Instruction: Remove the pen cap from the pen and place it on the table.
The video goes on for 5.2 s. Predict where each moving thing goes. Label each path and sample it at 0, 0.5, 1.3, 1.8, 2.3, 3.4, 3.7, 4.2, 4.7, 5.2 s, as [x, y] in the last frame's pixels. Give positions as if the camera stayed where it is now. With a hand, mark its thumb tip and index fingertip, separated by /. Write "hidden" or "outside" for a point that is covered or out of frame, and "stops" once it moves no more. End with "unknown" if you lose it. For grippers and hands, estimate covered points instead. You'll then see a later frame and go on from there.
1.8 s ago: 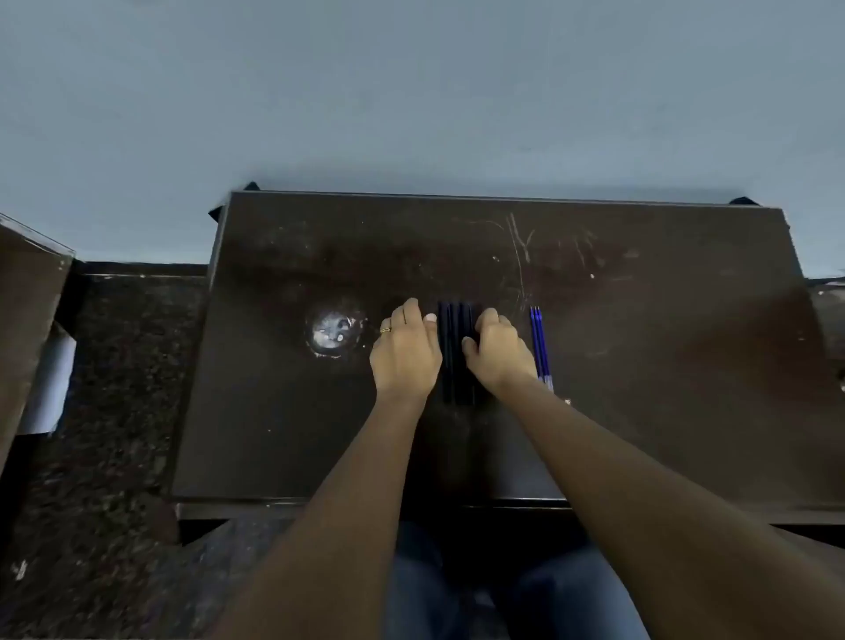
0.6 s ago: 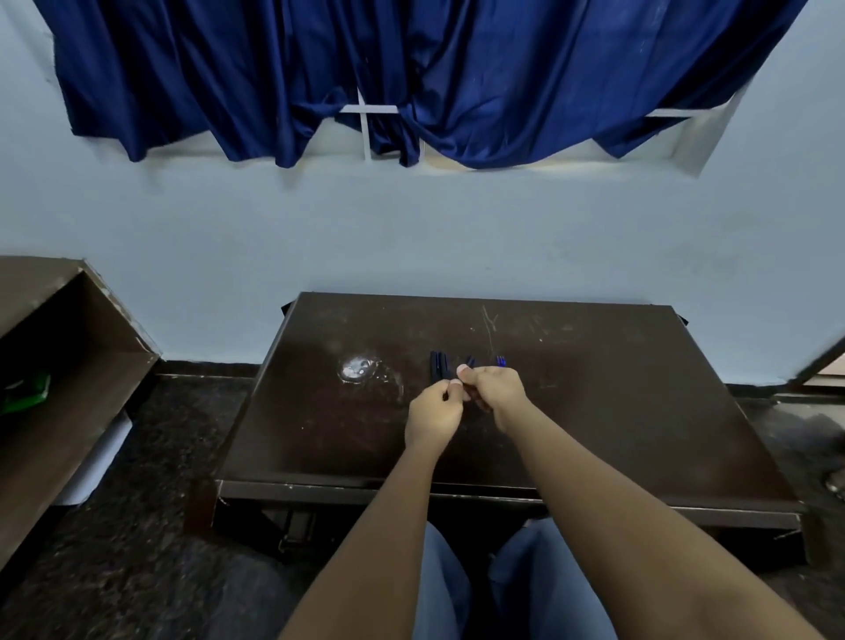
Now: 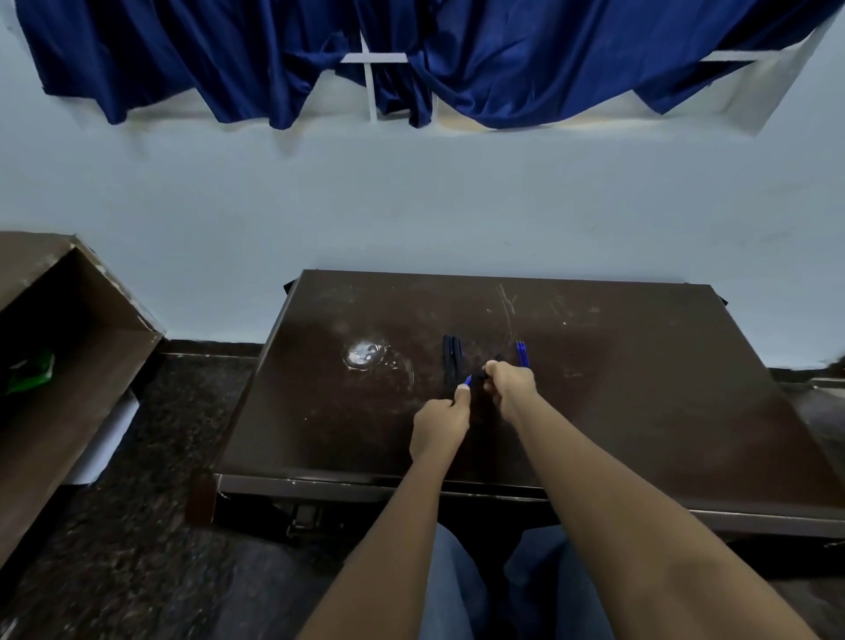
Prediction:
dark pen barrel: [457, 399] [450, 393] [458, 379] [463, 370] [464, 376] [458, 343] [462, 344] [468, 347] [466, 349] [457, 345]
dark pen cap: [483, 373] [477, 382] [484, 391] stops
black pen grip with blue tip: [466, 383] [451, 375] [465, 341] [470, 319] [478, 324] [474, 321] [482, 322] [483, 327] [502, 312] [478, 372]
left hand: [459, 384]/[468, 423] [442, 397]/[465, 411] [459, 374]/[470, 378] [465, 327]/[477, 348] [474, 343]/[485, 353] [469, 335]/[473, 336] [471, 339]/[477, 340] [478, 344]/[476, 340] [470, 350]/[484, 347] [457, 346]/[470, 343]
right hand: [483, 371]/[480, 379] [468, 385]/[484, 389] [453, 345]/[455, 355] [466, 322]/[452, 318] [470, 326]/[470, 332] [469, 327]/[467, 323] [468, 326]/[465, 326] [470, 324]/[473, 329] [498, 316]/[496, 304] [473, 376]/[482, 374]

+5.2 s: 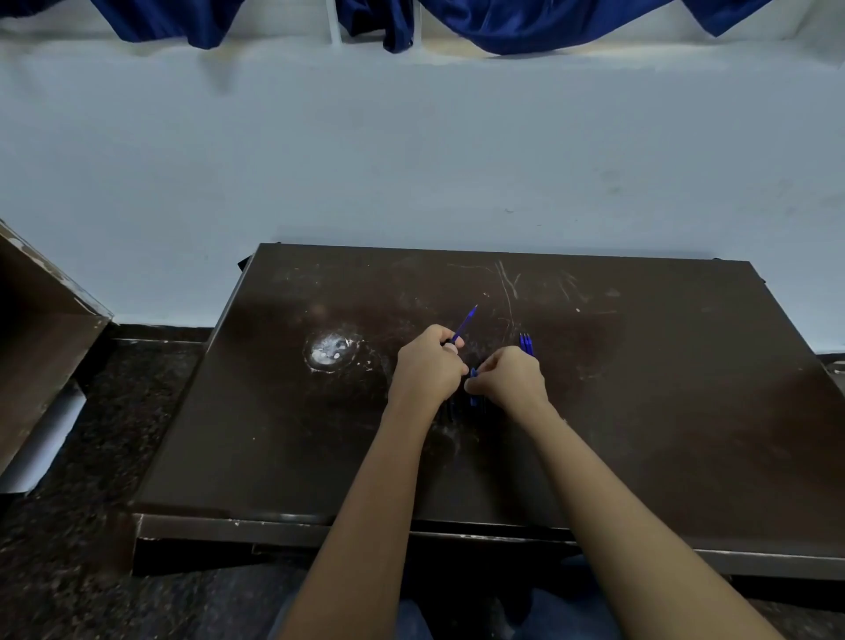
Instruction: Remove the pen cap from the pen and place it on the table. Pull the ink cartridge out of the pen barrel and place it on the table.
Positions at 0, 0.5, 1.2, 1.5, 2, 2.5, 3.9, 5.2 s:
dark pen barrel: [446, 347] [448, 347] [449, 347] [435, 339] [433, 337] [432, 337] [452, 340] [438, 313]
black pen grip with blue tip: [473, 377] [466, 385] [469, 400] stops
blue ink cartridge: [458, 331] [458, 334] [455, 335] [434, 315] [436, 280] [432, 297] [453, 299] [453, 299]
blue ink cartridge: [524, 346] [524, 346] hidden hidden hidden hidden [530, 369] [445, 296]
left hand: [446, 347]/[463, 344] [446, 345]/[463, 341] [455, 350]/[460, 342] [443, 342]/[452, 335] [435, 342]/[442, 336] [435, 341]/[439, 337] [443, 341]/[457, 342] [428, 313]/[454, 317]
right hand: [466, 381]/[478, 378] [459, 392]/[475, 382] [455, 350]/[454, 344] [439, 319]/[437, 318] [448, 281]/[441, 286] [453, 292]/[443, 295] [521, 363]/[545, 371] [469, 352]/[472, 351]

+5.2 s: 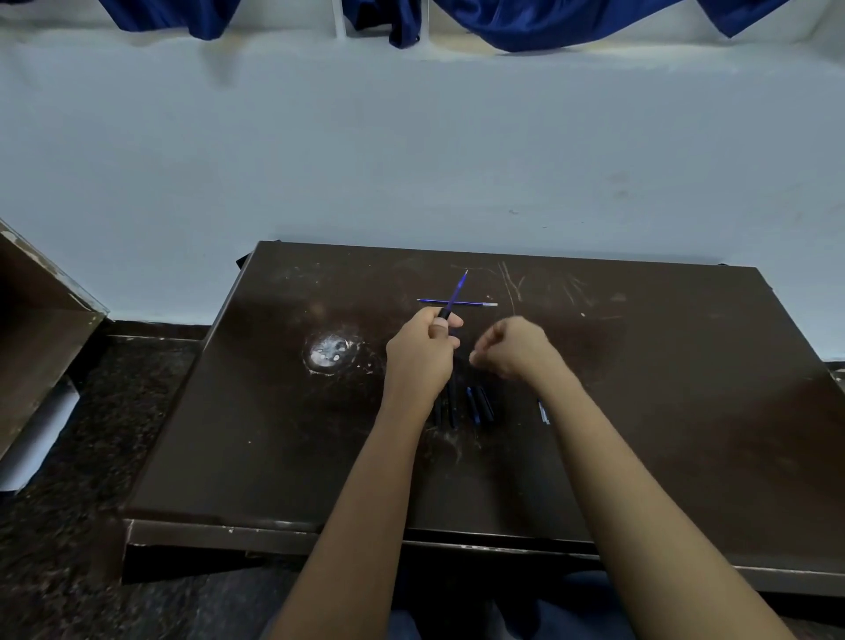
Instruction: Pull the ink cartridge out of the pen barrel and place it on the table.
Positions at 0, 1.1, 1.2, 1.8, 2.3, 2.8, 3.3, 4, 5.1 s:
dark pen barrel: [442, 317] [450, 320] [454, 321] [461, 323] [461, 315] [463, 312] [473, 321] [459, 327] [454, 329]
black pen grip with blue tip: [473, 405] [512, 275] [515, 269] [503, 275] [487, 282] [491, 283] [505, 297] [488, 297] [475, 298]
blue ink cartridge: [452, 300] [464, 304] [467, 304] [474, 309] [472, 300] hidden hidden hidden hidden
left hand: [432, 317]/[459, 321] [440, 318]/[465, 321] [444, 318]/[467, 322] [451, 317]/[471, 319] [445, 316]/[471, 325] [451, 302]/[472, 311] [462, 308]/[479, 324] [450, 303]/[463, 335] [442, 301]/[467, 339]
right hand: [472, 356]/[475, 356] [524, 269]/[519, 275] [531, 263]/[526, 267] [512, 265]/[507, 270] [496, 275]/[483, 272] [491, 279]/[487, 273] [497, 290]/[491, 291] [481, 291]/[481, 290] [468, 294]/[466, 293]

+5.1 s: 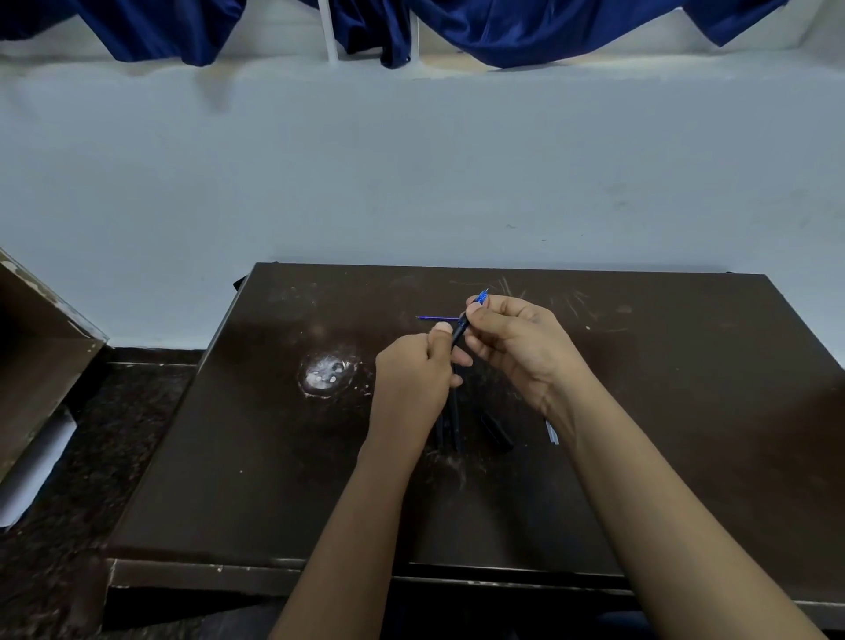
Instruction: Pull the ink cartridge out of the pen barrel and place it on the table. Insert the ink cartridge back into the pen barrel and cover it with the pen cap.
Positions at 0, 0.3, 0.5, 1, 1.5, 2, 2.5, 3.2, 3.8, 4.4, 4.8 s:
dark pen barrel: [452, 346] [455, 357] [449, 356] [476, 353] [452, 360] [451, 358] [470, 357] [474, 370] [498, 412] stops
dark pen cap: [495, 431] [495, 431] [495, 431] [495, 431] [495, 431] [494, 354] [492, 314] [486, 327] [492, 376] [495, 366] [492, 362]
black pen grip with blue tip: [471, 311] [475, 312] [477, 310] [481, 312] [470, 318] [469, 329] hidden hidden hidden hidden hidden
left hand: [438, 316]/[466, 356] [435, 312]/[465, 346] [461, 322]/[456, 336] [461, 331]/[488, 360] [439, 333]/[453, 359] [436, 342]/[451, 362] [452, 342]/[467, 363] [472, 365]/[472, 379] [465, 368]/[452, 366] [448, 364]/[451, 372] [427, 373]/[444, 367]
right hand: [466, 308]/[463, 307] [468, 308]/[467, 307] [469, 309]/[468, 306] [475, 310]/[465, 304] [463, 330]/[464, 329] [492, 355]/[495, 339] [492, 314]/[499, 294] [476, 348]/[485, 308] [491, 391]/[497, 360] [501, 412]/[503, 386] [466, 400]/[483, 384]

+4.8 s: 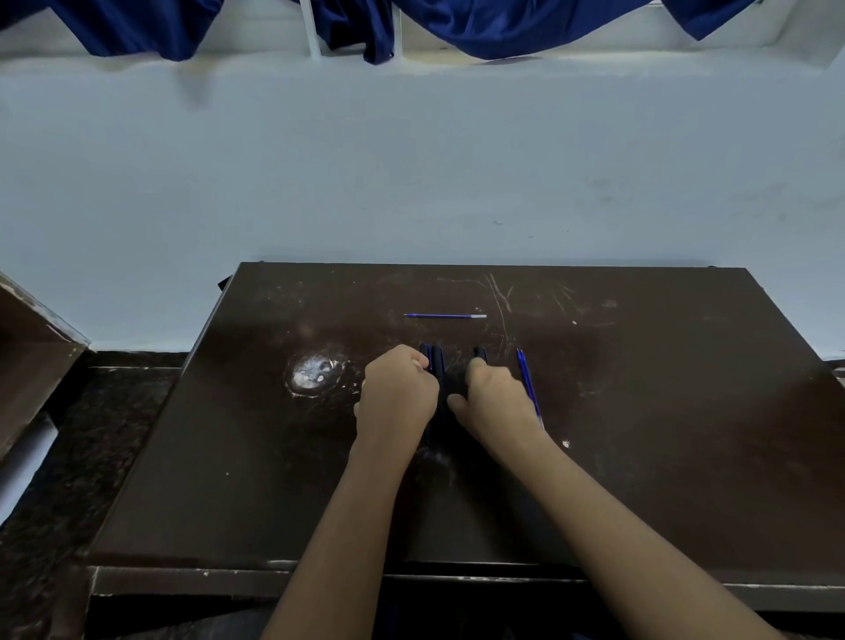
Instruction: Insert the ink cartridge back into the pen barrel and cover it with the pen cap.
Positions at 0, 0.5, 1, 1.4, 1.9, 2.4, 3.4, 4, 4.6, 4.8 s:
dark pen barrel: [442, 406] [444, 399] [417, 336] [451, 356] [448, 355] [433, 361] [397, 357] [440, 353] [432, 380] [434, 361]
dark pen cap: [438, 360] [441, 362] [423, 307] [465, 344] [464, 345] [460, 348] [449, 424] [461, 416] stops
black pen grip with blue tip: hidden hidden hidden hidden hidden hidden [421, 335] [457, 329] [461, 314] [456, 316]
left hand: [414, 370]/[432, 363] [413, 370]/[432, 363] [411, 330]/[425, 342] [438, 351]/[445, 375] [446, 347]/[443, 370] [450, 348]/[445, 363] [409, 354]/[417, 363] [436, 348]/[450, 368] [456, 332]/[463, 352] [446, 339]/[465, 362]
right hand: [454, 396]/[471, 380] [444, 428]/[455, 434] [422, 405]/[414, 405] [457, 324]/[467, 335] [463, 327]/[460, 355] [467, 325]/[459, 335] [461, 429]/[461, 416] [441, 327]/[445, 335] [456, 309]/[450, 315] [455, 310]/[444, 326]

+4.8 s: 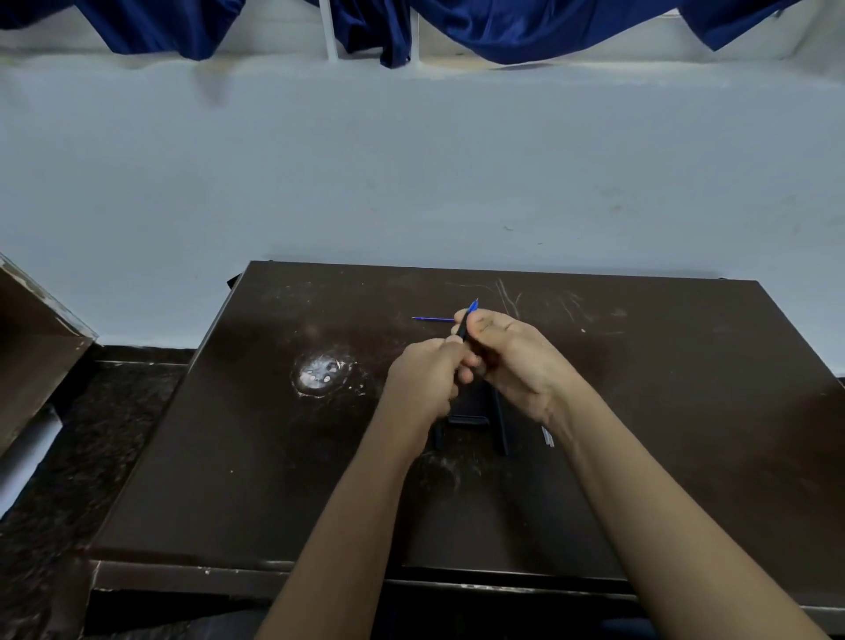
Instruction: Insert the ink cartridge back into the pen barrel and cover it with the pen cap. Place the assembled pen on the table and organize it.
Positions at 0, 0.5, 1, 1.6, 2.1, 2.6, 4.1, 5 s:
dark pen barrel: [453, 363] [456, 359] [460, 354] [464, 342] [460, 347] [457, 350] [427, 354] [439, 361]
black pen grip with blue tip: [467, 319] [486, 322] [477, 313] [472, 323] [473, 324] [469, 328] [463, 413] [463, 413]
blue ink cartridge: hidden hidden hidden hidden hidden hidden [436, 337] [474, 284]
left hand: [456, 342]/[475, 366] [464, 342]/[470, 377] [461, 339]/[473, 365] [462, 339]/[480, 366] [460, 345]/[475, 355] [463, 340]/[473, 353] [418, 344]/[442, 350] [445, 354]/[469, 360]
right hand: [466, 314]/[455, 329] [461, 319]/[486, 362] [465, 305]/[472, 336] [471, 306]/[458, 297] [472, 322]/[464, 310] [468, 326]/[459, 319] [459, 356]/[448, 357] [484, 291]/[466, 287]

